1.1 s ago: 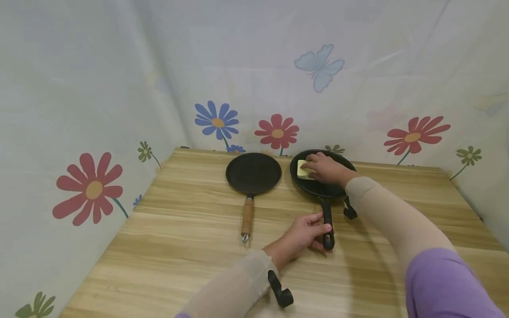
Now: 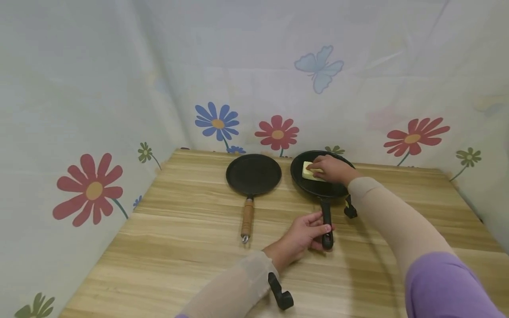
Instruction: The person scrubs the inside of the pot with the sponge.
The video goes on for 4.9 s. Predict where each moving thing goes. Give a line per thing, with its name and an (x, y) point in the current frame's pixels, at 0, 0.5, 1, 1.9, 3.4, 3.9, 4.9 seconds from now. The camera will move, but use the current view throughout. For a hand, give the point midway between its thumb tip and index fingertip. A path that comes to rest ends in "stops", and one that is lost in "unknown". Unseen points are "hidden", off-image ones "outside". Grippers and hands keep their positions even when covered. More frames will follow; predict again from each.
yellow sponge: (310, 170) (323, 171) (325, 182) (310, 185) (340, 170) (344, 172) (347, 177)
right hand: (304, 173) (316, 172) (318, 182) (300, 182) (336, 172) (341, 176) (341, 176)

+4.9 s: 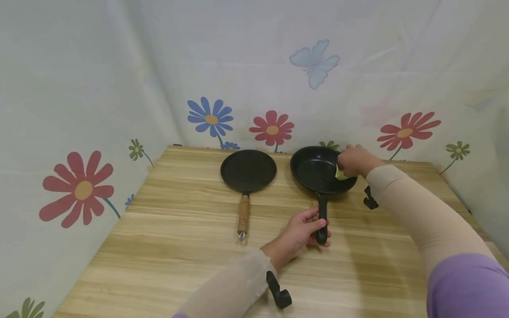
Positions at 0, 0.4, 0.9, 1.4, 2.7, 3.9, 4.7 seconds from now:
yellow sponge: (341, 172) (329, 165) (316, 166) (314, 175) (312, 178) (375, 141) (377, 170)
left hand: (319, 212) (320, 213) (318, 212) (316, 210) (319, 212) (234, 149) (233, 151)
right hand: (336, 171) (325, 167) (310, 165) (307, 176) (305, 179) (368, 140) (368, 167)

